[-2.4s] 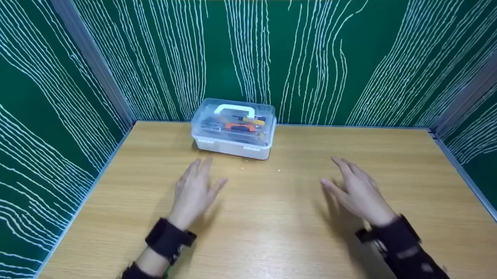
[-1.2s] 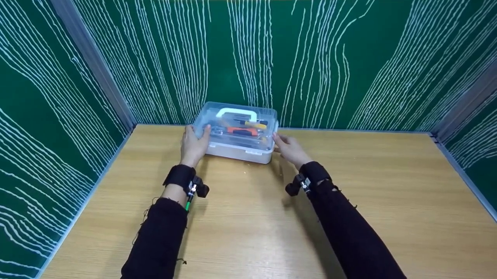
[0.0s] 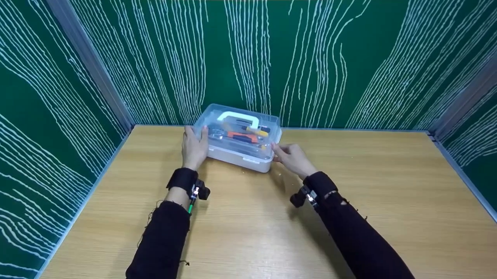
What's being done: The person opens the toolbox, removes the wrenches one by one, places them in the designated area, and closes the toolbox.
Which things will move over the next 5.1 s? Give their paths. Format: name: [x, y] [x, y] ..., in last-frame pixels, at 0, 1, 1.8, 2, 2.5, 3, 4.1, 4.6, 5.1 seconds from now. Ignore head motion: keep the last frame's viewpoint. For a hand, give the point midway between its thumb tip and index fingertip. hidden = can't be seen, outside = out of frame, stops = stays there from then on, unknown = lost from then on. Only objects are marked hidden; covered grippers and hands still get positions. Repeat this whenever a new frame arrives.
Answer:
white plastic toolbox with clear lid: [237, 137] [243, 146] [245, 149] [248, 152] [258, 163] [274, 176] [290, 211] [295, 209] [297, 205]
adjustable wrench with orange and black handle: [235, 136] [239, 144] [240, 146] [243, 148] [250, 158] [263, 172] [277, 197] [284, 197] [287, 194]
left hand: [210, 125] [215, 130] [219, 130] [221, 132] [232, 136] [247, 142] [274, 160] [282, 157] [285, 154]
right hand: [281, 144] [298, 139] [296, 145] [300, 150] [311, 169] [325, 194] [339, 258] [341, 256] [344, 250]

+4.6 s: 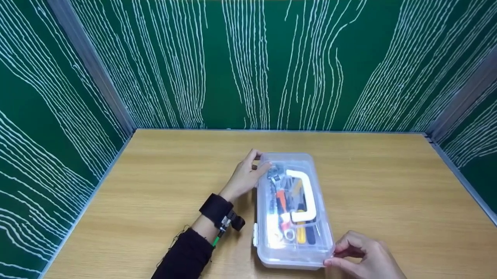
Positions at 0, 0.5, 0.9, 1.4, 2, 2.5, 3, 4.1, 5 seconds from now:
left hand: [280, 158] [283, 156] [279, 154] [290, 186] [320, 235] stops
right hand: [338, 256] [341, 249] [348, 226] [337, 189] [328, 185] [329, 189] stops

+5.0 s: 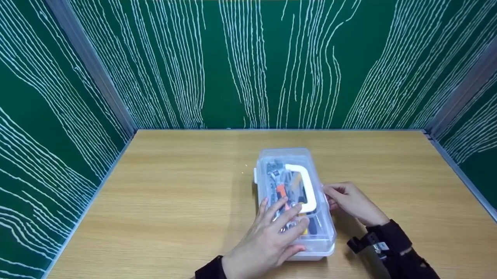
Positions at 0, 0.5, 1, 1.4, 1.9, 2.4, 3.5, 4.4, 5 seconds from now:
left hand: [318, 234] [317, 234] [326, 231] [338, 232] [339, 234] [338, 236] [336, 227] [330, 229] [329, 229]
right hand: [328, 188] [330, 184] [335, 184] [337, 188] [333, 198] [329, 190] stops

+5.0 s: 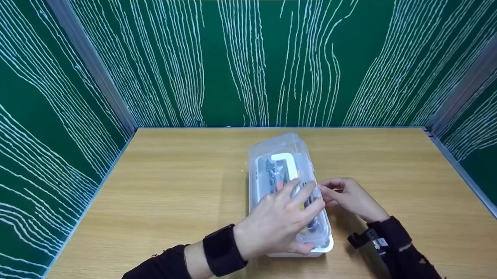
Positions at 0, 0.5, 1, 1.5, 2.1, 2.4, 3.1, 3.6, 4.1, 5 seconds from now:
white plastic toolbox with clear lid: [288, 195] [287, 194] [285, 194] [286, 195] [284, 195] [284, 195] [278, 196] [271, 197] [267, 198] [263, 200]
left hand: [328, 226] [322, 223] [315, 222] [309, 221] [293, 216] [283, 214] [260, 208] [244, 207] [228, 211] [211, 220]

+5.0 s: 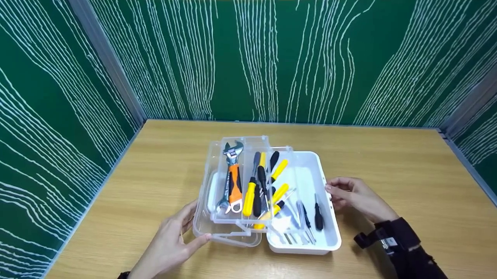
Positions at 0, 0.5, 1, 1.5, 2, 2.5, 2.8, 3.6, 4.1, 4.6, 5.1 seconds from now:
white plastic toolbox with clear lid: [271, 195] [280, 186] stops
adjustable wrench with orange and black handle: [235, 172] [235, 172] [235, 172] [235, 172] [235, 172] [235, 172] [235, 172] [235, 172] [235, 172] [241, 162] [241, 162]
left hand: [219, 213] [227, 203] [232, 200] [232, 204] [234, 206] [223, 200] [217, 187] [246, 157] [254, 149] stops
right hand: [334, 186] [341, 178] [346, 176] [346, 174] [347, 174] [352, 171] [355, 168] [351, 169] [346, 173] [337, 179] [328, 182]

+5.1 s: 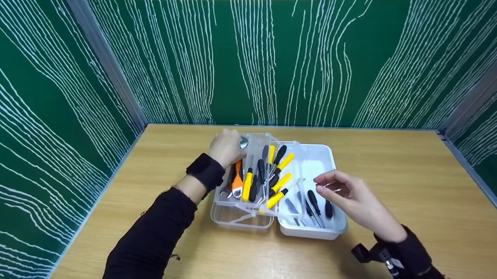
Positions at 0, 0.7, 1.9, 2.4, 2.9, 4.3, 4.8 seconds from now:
adjustable wrench with orange and black handle: [238, 166] [237, 166] [229, 161] [229, 156] [238, 149] [267, 161] [268, 163]
left hand: [252, 149] [252, 151] [246, 150] [239, 141] [247, 134] [273, 146] [275, 147]
right hand: [325, 184] [302, 184] [297, 183] [295, 180] [286, 175] [281, 182] [280, 183]

